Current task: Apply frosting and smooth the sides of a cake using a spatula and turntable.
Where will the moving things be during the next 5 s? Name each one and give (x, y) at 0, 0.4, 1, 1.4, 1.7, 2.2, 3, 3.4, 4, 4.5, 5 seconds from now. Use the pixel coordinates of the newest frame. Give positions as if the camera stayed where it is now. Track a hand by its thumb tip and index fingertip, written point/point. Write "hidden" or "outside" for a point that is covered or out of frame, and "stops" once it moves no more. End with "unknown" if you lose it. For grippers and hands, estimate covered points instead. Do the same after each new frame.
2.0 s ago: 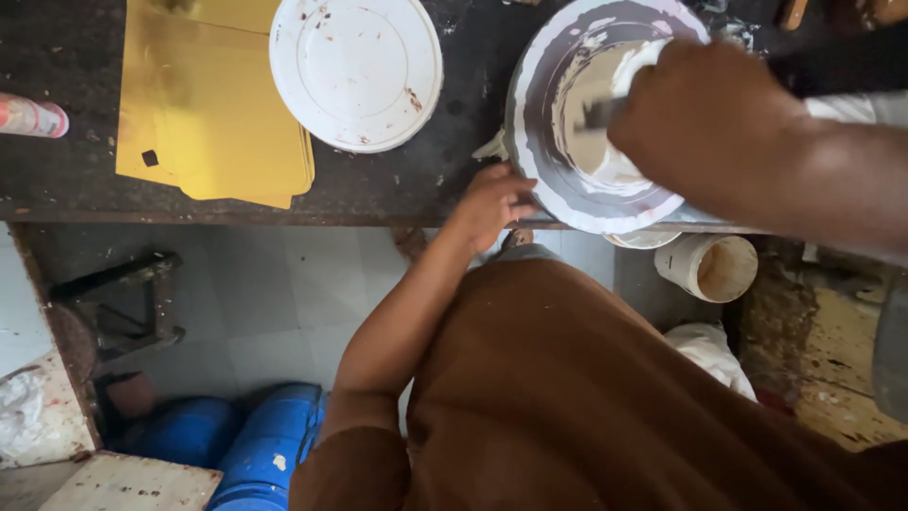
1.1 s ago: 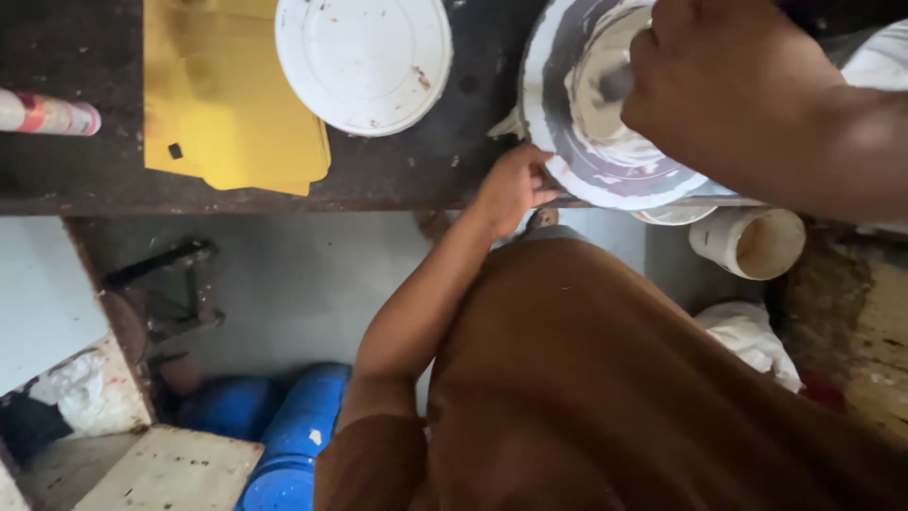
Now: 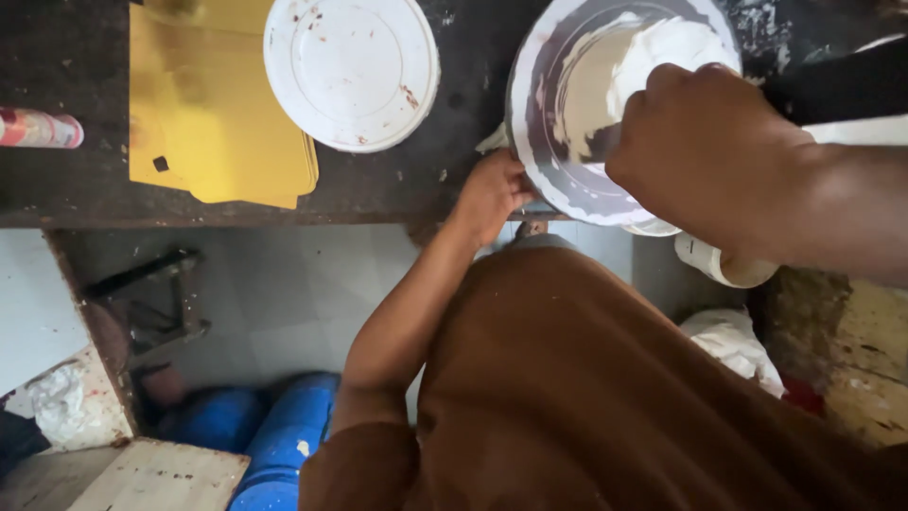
round grey cake turntable: (624, 106) (621, 106) (622, 98) (611, 90) (612, 84) (602, 77) (618, 90) (609, 82) (619, 85) stops
white frosted cake: (645, 88) (633, 89) (640, 86) (632, 77) (633, 68) (623, 59) (636, 76) (625, 63) (629, 70) stops
black-handled icing spatula: (724, 111) (722, 82) (734, 96) (725, 89) (723, 79) (708, 74) (830, 231) (817, 236) (739, 203) (833, 227) (756, 270)
left hand: (521, 167)/(536, 157) (535, 165)/(547, 160) (481, 136)/(500, 134) (487, 120)/(520, 100) (472, 132)/(500, 134) (452, 109)/(515, 104) (510, 52)/(521, 50) outside (553, 171)/(521, 160) (520, 151)/(527, 144) (538, 49)/(512, 39)
right hand: (704, 167)/(691, 142) (738, 197)/(689, 119) (727, 209)/(676, 147) (717, 208)/(675, 150) (698, 168)/(672, 141) (674, 150)/(648, 143) (809, 256)/(833, 250) (799, 283)/(817, 251) (730, 207)/(749, 157) (822, 276)/(838, 230) (751, 306)/(774, 263)

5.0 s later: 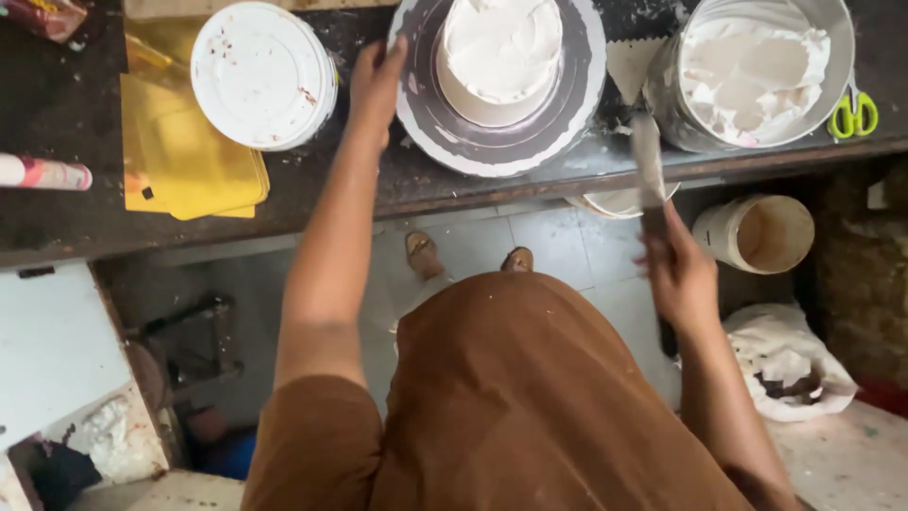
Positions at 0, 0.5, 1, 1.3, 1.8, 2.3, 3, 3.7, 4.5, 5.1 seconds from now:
black-handled icing spatula: (654, 213) (583, 179) (577, 178) (576, 179) (574, 182) (574, 182) (576, 180) (576, 190) (646, 191) (563, 139)
left hand: (402, 50)/(395, 51) (474, 192)/(472, 198) (457, 173)/(463, 173) (467, 173)/(470, 175) (444, 148)/(451, 155) (487, 203)/(492, 207) (469, 177)/(471, 175) (470, 198)/(477, 194) (398, 20)/(375, 8) (396, 129)/(394, 125)
right hand: (659, 250)/(669, 203) (586, 196)/(590, 149) (582, 203)/(584, 156) (583, 204)/(583, 157) (581, 209)/(582, 162) (577, 206)/(578, 156) (579, 206)/(580, 159) (576, 214)/(581, 171) (648, 232)/(658, 189) (571, 179)/(572, 139)

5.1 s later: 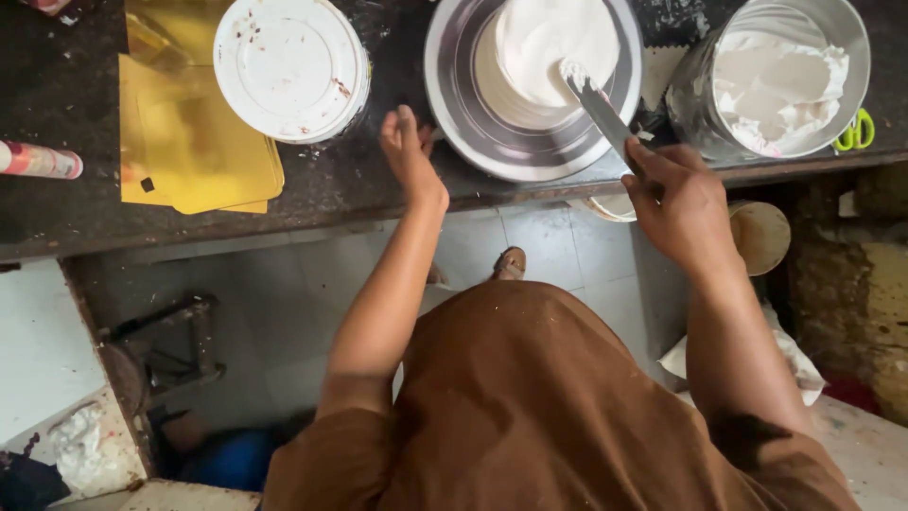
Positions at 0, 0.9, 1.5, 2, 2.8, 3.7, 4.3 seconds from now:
round grey cake turntable: (532, 75) (532, 74) (530, 80) (528, 83) (532, 78) (522, 73) (512, 81)
white frosted cake: (549, 57) (548, 59) (546, 62) (540, 71) (549, 62) (511, 51) (504, 52)
black-handled icing spatula: (621, 142) (614, 141) (612, 130) (613, 130) (584, 143) (565, 15) outside
left hand: (429, 125)/(423, 120) (539, 236)/(536, 234) (520, 208)/(518, 201) (475, 185)/(497, 186) (403, 148)/(417, 129) (385, 101)/(430, 92) (402, 124)/(445, 109)
right hand: (626, 182)/(631, 142) (616, 176)/(620, 139) (614, 166)/(618, 128) (616, 166)/(620, 128) (602, 182)/(596, 144) (525, 99)/(525, 92) (517, 80)/(513, 82)

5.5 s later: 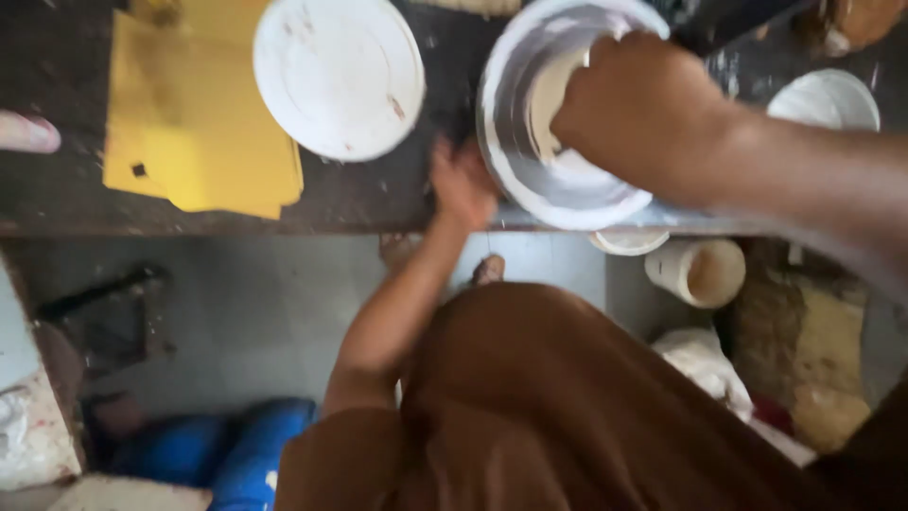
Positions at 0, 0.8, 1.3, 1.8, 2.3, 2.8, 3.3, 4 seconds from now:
white frosted cake: (565, 92) (591, 75) (612, 99) (606, 98) (618, 101) (613, 107) stops
black-handled icing spatula: (681, 48) (707, 58) (730, 186) (761, 259) (712, 330) (845, 188) (849, 149) outside
white triangular serrated scraper: (701, 117) (701, 117) (701, 117) (701, 117) (701, 117) (701, 117) (701, 117) (833, 199)
left hand: (448, 142)/(489, 136) (444, 117)/(494, 106) (471, 138)/(511, 143) (481, 98)/(488, 103) (467, 147)/(503, 147) (697, 195)/(685, 174) (754, 152)/(731, 127) (801, 213)/(817, 213)
right hand: (624, 130)/(614, 132) (649, 146)/(637, 143) (714, 204)/(703, 192) (753, 273)/(770, 267) (740, 322)/(726, 325) (863, 197)/(869, 178) (873, 164)/(882, 143) outside

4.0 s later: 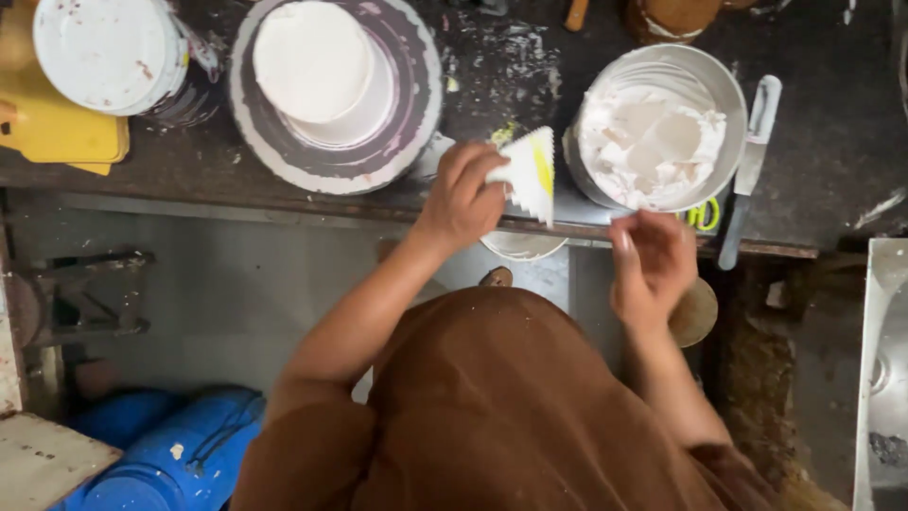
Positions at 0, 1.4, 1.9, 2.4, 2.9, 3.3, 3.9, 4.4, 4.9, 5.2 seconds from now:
round grey cake turntable: (335, 91) (335, 91) (335, 91) (335, 91) (335, 91) (335, 91) (361, 97) (360, 94) (367, 96) (351, 96)
white frosted cake: (322, 71) (322, 71) (322, 71) (322, 71) (322, 71) (322, 71) (351, 77) (351, 75) (357, 76) (340, 79)
white triangular serrated scraper: (528, 172) (489, 271) (474, 345) (451, 307) (392, 267) (423, 237) (438, 167) (396, 114) (375, 135) (370, 138)
dark grey cloth: hidden (567, 239) (527, 274) (516, 260) (534, 164) (538, 172) stops
left hand: (499, 186)/(499, 183) (463, 273)/(473, 220) (456, 334)/(463, 323) (426, 309)/(430, 302) (376, 257)/(393, 266) (372, 259)/(329, 227) (256, 39)/(236, 14) (349, 247)/(354, 242) (341, 206)/(350, 208) (267, 180)/(273, 173)
right hand: (627, 229)/(651, 211) (533, 238)/(552, 228) (483, 298)/(500, 285) (520, 287)/(509, 244) (529, 167)/(543, 134) (423, 272)/(434, 272) (442, 202)/(454, 187) (410, 154)/(412, 144) (366, 180)/(380, 150) (357, 185)/(374, 151)

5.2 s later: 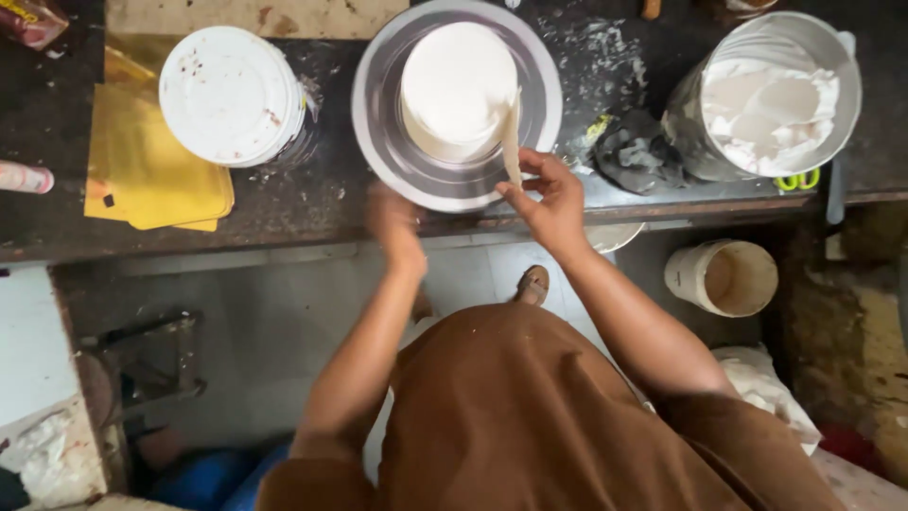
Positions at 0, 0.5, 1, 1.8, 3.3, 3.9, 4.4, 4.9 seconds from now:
white triangular serrated scraper: (512, 139) (506, 142) (508, 143) (505, 148) (509, 142) (520, 163) (724, 130) (606, 122)
left hand: (394, 201)/(395, 194) (488, 245)/(490, 242) (400, 177)/(402, 186) (424, 208)/(429, 213) (446, 199)/(450, 203) (474, 250)/(465, 220) (472, 229)/(479, 217) (346, 94)/(332, 90)
right hand: (504, 187)/(516, 151) (500, 193)/(511, 156) (501, 191)/(513, 172) (503, 192)/(507, 174) (505, 186)/(510, 168) (549, 185)/(551, 177) (731, 175)/(737, 144) (622, 158)/(619, 137)

